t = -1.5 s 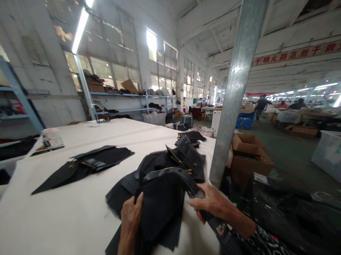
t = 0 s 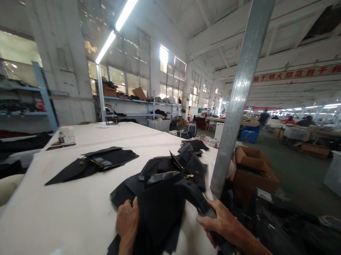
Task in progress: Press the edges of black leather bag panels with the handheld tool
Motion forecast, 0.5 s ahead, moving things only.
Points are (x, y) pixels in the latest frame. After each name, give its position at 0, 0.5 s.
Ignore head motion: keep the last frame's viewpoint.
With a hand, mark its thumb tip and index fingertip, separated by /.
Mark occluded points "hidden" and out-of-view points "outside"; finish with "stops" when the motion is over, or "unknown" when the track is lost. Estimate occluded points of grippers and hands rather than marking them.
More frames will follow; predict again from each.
right hand: (199, 218)/(201, 216) (207, 225)/(207, 215)

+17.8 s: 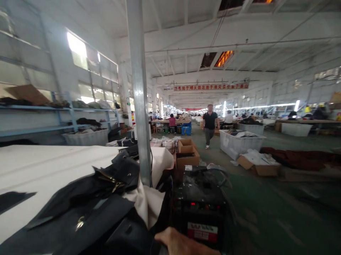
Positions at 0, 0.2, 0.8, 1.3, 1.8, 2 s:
black handheld tool with hose: (140, 239) (154, 243) (157, 245) outside (136, 221) (142, 209)
right hand: outside/(156, 251) outside outside outside (137, 250)/(146, 247) (141, 235)/(153, 235)

